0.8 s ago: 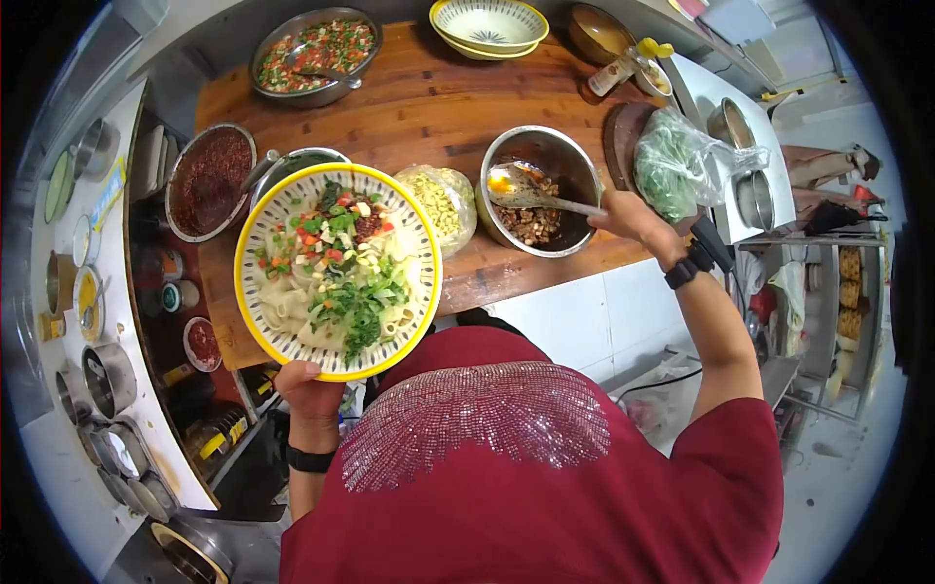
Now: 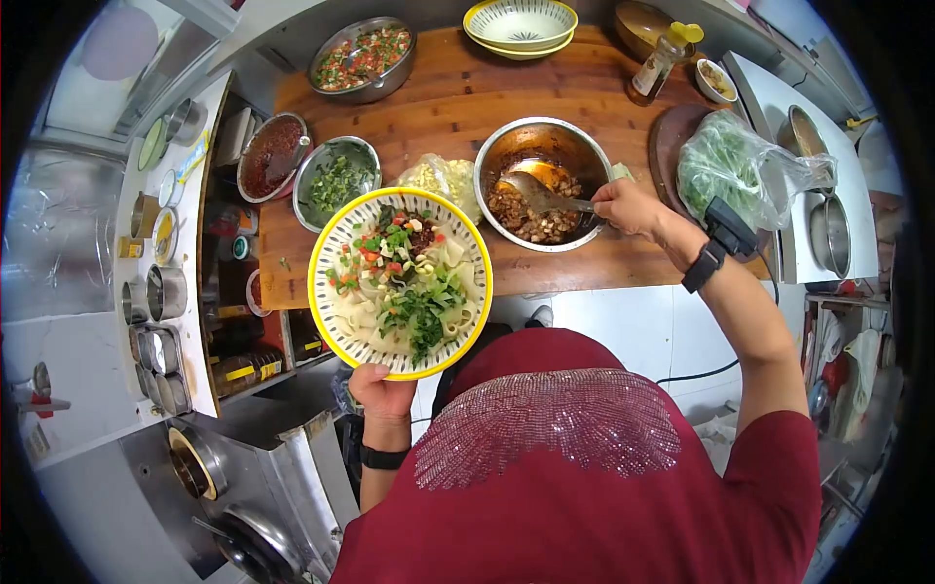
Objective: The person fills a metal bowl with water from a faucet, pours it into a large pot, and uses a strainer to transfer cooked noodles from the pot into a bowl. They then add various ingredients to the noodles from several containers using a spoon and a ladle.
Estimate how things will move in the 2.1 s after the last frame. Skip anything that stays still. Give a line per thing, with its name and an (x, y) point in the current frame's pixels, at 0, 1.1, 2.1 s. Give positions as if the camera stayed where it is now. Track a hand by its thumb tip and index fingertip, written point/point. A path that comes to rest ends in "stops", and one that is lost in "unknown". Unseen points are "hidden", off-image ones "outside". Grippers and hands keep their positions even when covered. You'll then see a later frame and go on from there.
yellow-rimmed bowl of noodles with toppings: (400, 283) (430, 203) (686, 259)
long-handled metal ladle: (552, 200) (517, 137) hidden
left hand: (383, 373)/(376, 309) (397, 282)/(410, 215) (647, 320)/(664, 260)
right hand: (598, 209)/(593, 213) (673, 240)/(639, 192) (801, 286)/(783, 272)

